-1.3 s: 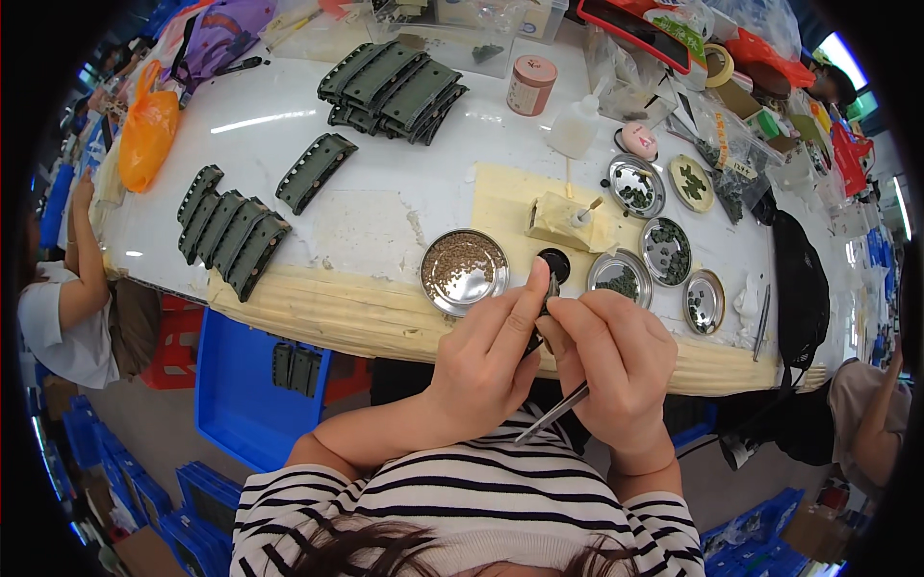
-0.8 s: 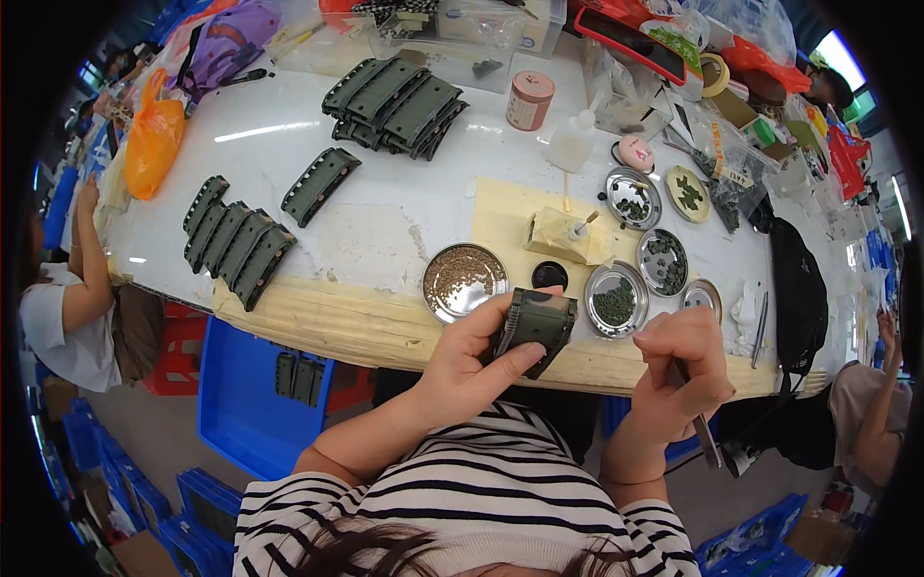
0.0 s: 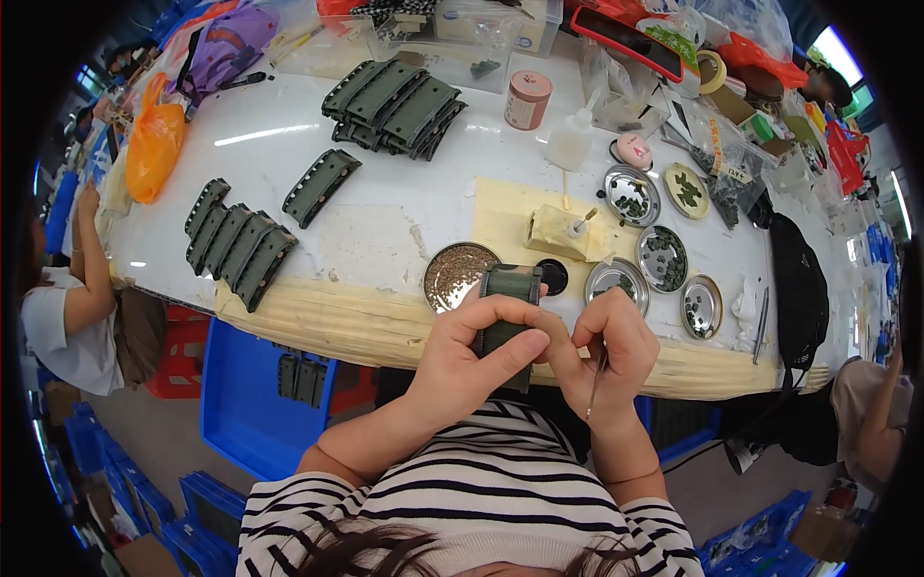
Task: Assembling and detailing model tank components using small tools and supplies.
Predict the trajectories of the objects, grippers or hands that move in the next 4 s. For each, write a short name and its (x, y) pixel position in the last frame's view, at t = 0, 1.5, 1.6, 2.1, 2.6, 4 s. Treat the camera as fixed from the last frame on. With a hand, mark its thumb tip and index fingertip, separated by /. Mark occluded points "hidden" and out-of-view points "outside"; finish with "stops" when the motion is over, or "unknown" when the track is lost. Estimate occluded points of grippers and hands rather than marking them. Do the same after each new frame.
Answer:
green camouflage model tank hull: (507, 320) (484, 330) (480, 333) (488, 342) (494, 349) (488, 343)
metal tweezers: (595, 381) (626, 261) (620, 254) (696, 324) (667, 319) (634, 368)
thin glue applicator stick: (588, 218) (588, 216) (589, 216) (606, 252) (586, 273) (589, 230)
left hand: (540, 342)/(540, 325) (478, 291)/(508, 259) (469, 284)/(514, 273) (475, 287)/(536, 289) (486, 293)/(542, 299) (480, 299)/(528, 295)
right hand: (544, 320)/(582, 340) (600, 230)/(609, 210) (595, 226)/(603, 209) (630, 246)/(627, 233) (603, 271)/(590, 258) (567, 385)/(592, 324)

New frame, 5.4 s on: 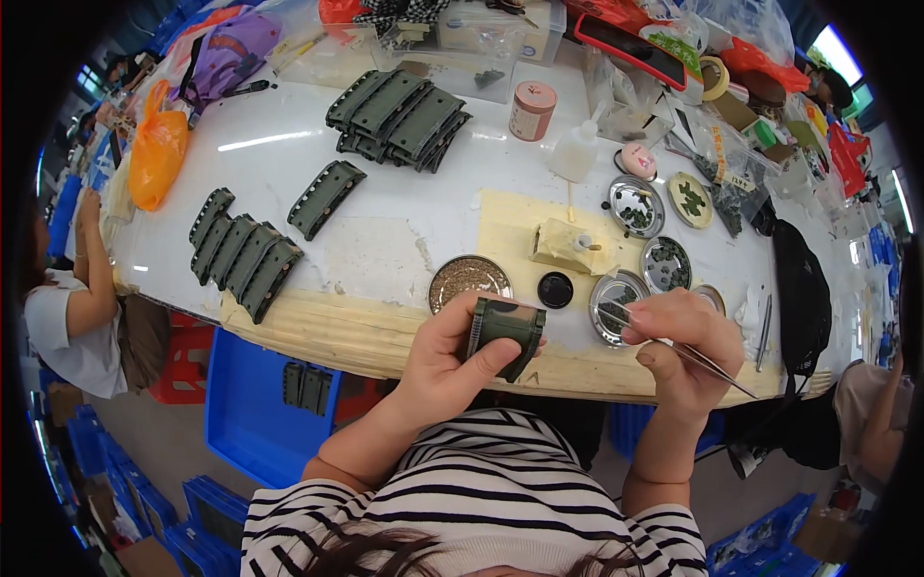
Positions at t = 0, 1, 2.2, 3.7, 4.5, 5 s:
green camouflage model tank hull: (505, 335) (508, 330) (529, 332) (304, 263) (303, 278) (303, 278)
green camouflage model tank hull: (326, 198) (326, 198) (326, 198) (326, 198) (486, 398) (479, 343)
metal tweezers: (681, 351) (643, 303) (636, 332) (698, 355) (569, 403) (656, 350)
thin glue applicator stick: (593, 247) (598, 239) (587, 300) (589, 227) stops
left hand: (511, 342)/(515, 314) (519, 343)/(531, 288) (507, 344)/(547, 287) (318, 266)/(284, 221) (470, 423)/(474, 350) (479, 326)/(509, 298)
right hand: (621, 357)/(637, 322) (612, 252)/(625, 237) (585, 294)/(593, 295) (703, 358)/(676, 289) (499, 431)/(549, 409) (612, 343)/(632, 309)

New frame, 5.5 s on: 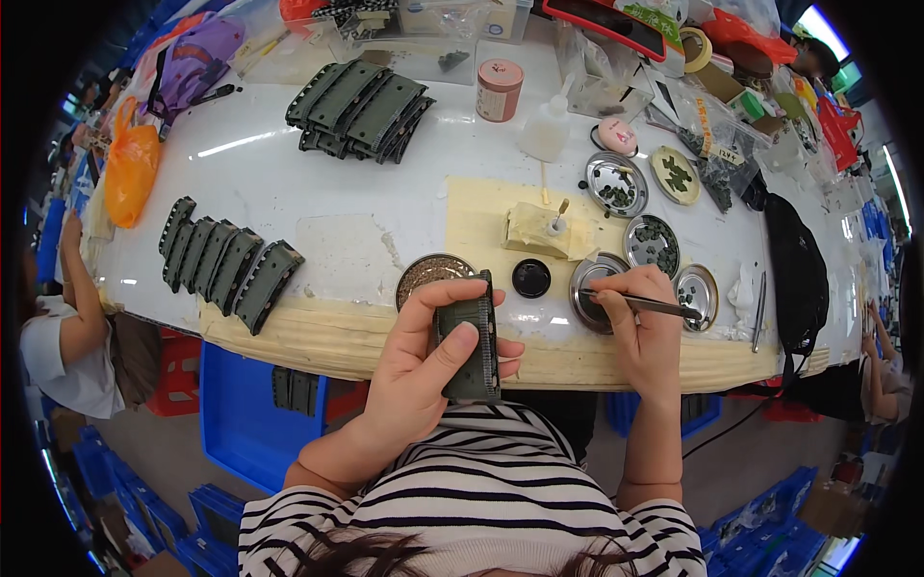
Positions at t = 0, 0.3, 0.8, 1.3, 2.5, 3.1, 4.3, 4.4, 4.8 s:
green camouflage model tank hull: (468, 340) (475, 330) (499, 326) (503, 332) (448, 307) (439, 310) (456, 307) stops
metal tweezers: (640, 303) (660, 316) (582, 412) (611, 369) (612, 303) (606, 303) (602, 368) stops
left hand: (466, 324)/(478, 287) (484, 324)/(500, 330) (505, 320)/(517, 334) (491, 313)/(524, 324) (453, 318)/(452, 251) (427, 301)/(426, 265) (433, 283)/(459, 270) stops
right hand: (599, 294)/(602, 290) (606, 304)/(607, 292) (522, 408)/(531, 350) (577, 361)/(549, 332) (580, 280)/(562, 275) (562, 283)/(555, 278) (560, 352)/(534, 331) (558, 351)/(532, 330) (552, 351)/(528, 330)

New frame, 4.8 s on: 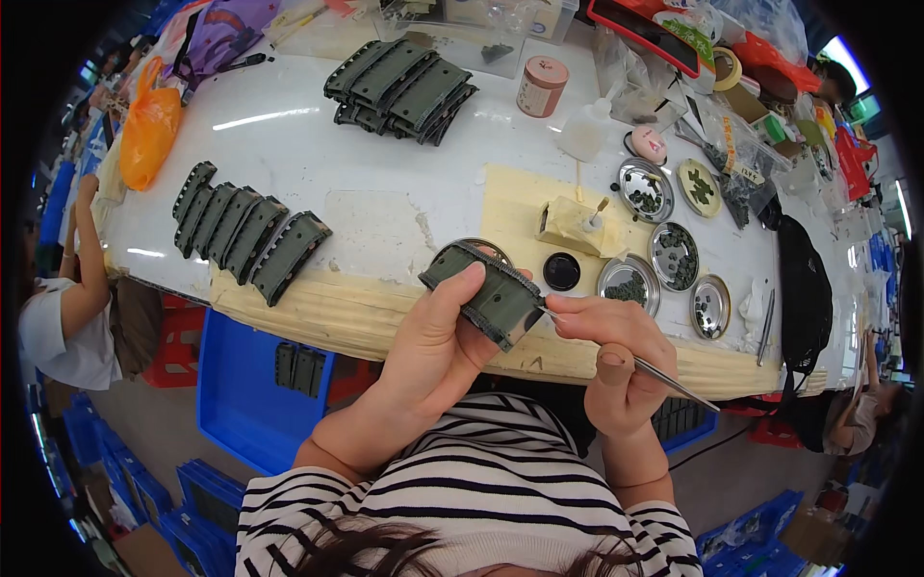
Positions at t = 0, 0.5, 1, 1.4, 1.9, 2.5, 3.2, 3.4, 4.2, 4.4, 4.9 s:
green camouflage model tank hull: (484, 294) (483, 297) (487, 296) (484, 297) (484, 297) (489, 301) (502, 296) (502, 297) (496, 297) (491, 286) (489, 283)
metal tweezers: (631, 361) (631, 364) (635, 360) (629, 364) (626, 375) (607, 401) (587, 424) (584, 425) (577, 420) (614, 425) (605, 408)
left hand: (472, 266)/(494, 256) (475, 269)/(494, 257) (478, 269)/(497, 257) (476, 269)/(495, 255) (479, 274)/(492, 254) (482, 270)/(505, 262) (446, 236)/(511, 246) (442, 238)/(504, 246) (443, 237)/(502, 240) (444, 231)/(494, 207) (461, 250)/(478, 191)
right hand: (589, 341)/(566, 319) (589, 342)/(568, 323) (602, 341)/(572, 326) (593, 339)/(568, 324) (584, 346)/(565, 329) (560, 381)/(559, 351) (533, 400)/(547, 371) (524, 399)/(539, 372) (520, 399)/(536, 362) (543, 435)/(559, 371) (538, 415)/(559, 355)

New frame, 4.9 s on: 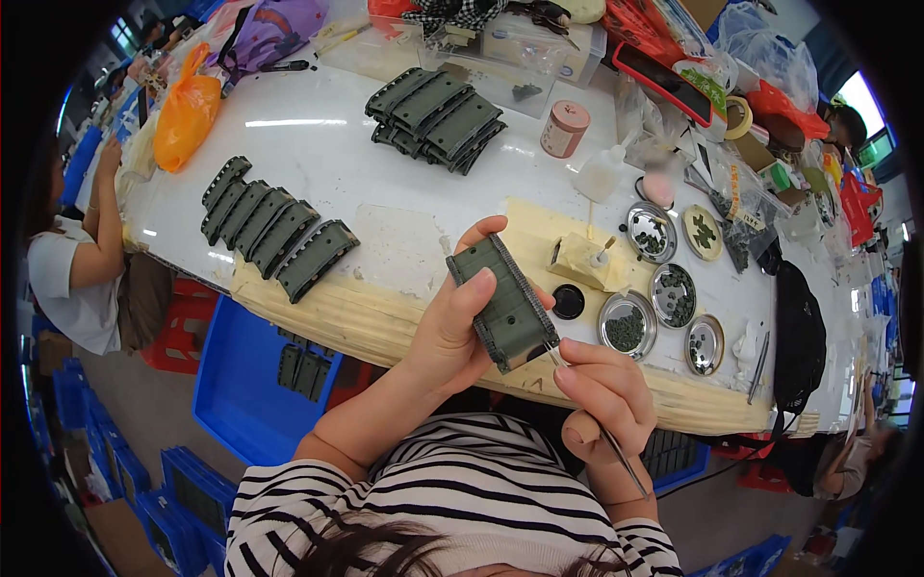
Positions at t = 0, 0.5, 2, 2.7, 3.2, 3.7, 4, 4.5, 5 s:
green camouflage model tank hull: (502, 303) (503, 304) (519, 304) (506, 293) (430, 255) (420, 258) (487, 317) (512, 306) (513, 299)
metal tweezers: (598, 421) (602, 420) (615, 413) (604, 403) (557, 329) (541, 317) (604, 341) (618, 348) (615, 355)
left hand: (482, 270)/(500, 220) (482, 271)/(500, 221) (451, 242)/(540, 282) (441, 231)/(514, 262) (425, 243)/(432, 216) (412, 242)/(413, 201) (475, 280)/(503, 307) (503, 294)/(522, 323) (511, 306)/(529, 323)
right hand: (536, 426)/(560, 370) (548, 420)/(564, 368) (555, 442)/(563, 368) (534, 411)/(551, 343) (515, 319)/(515, 308) (506, 309)/(506, 298) (559, 330)/(539, 310) (589, 331)/(555, 313) (586, 335)/(554, 312)

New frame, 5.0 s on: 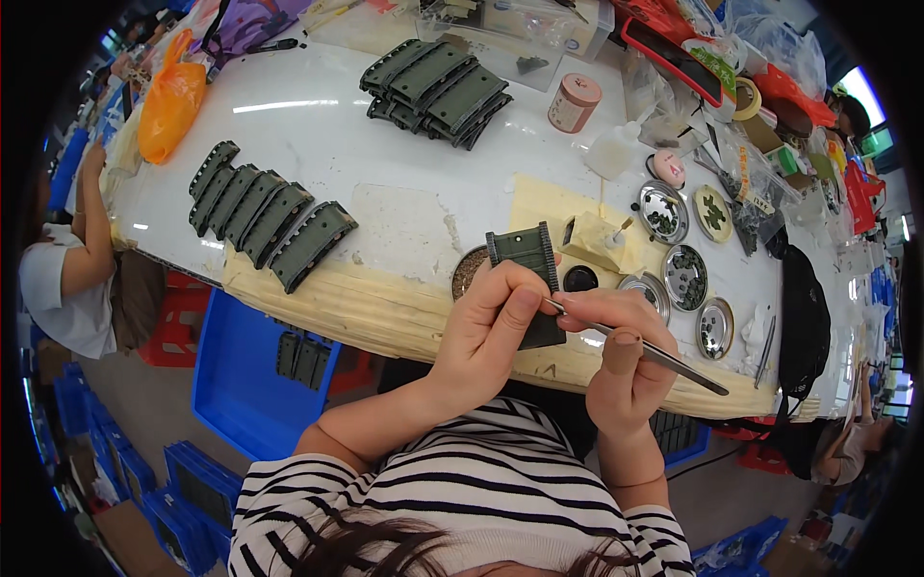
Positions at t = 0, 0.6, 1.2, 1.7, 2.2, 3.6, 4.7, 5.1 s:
green camouflage model tank hull: (527, 284) (526, 285) (480, 277) (491, 279) (505, 280) (509, 276) (541, 266) (539, 261)
metal tweezers: (640, 346) (651, 335) (638, 316) (668, 369) (627, 381) (618, 376) (618, 449) (614, 447)
left hand: (526, 292)/(543, 309) (522, 288)/(523, 240) (501, 289)/(494, 226) (488, 264)/(497, 231) (499, 262)/(512, 238) (498, 257)/(517, 241) (469, 219)/(542, 258) (470, 212)/(548, 255)
right hand: (609, 325)/(574, 300) (641, 314)/(593, 298) (608, 291)/(598, 285) (640, 342)/(610, 325) (593, 363)/(564, 339) (594, 369)/(564, 333) (554, 462)/(574, 399) (550, 456)/(571, 390)

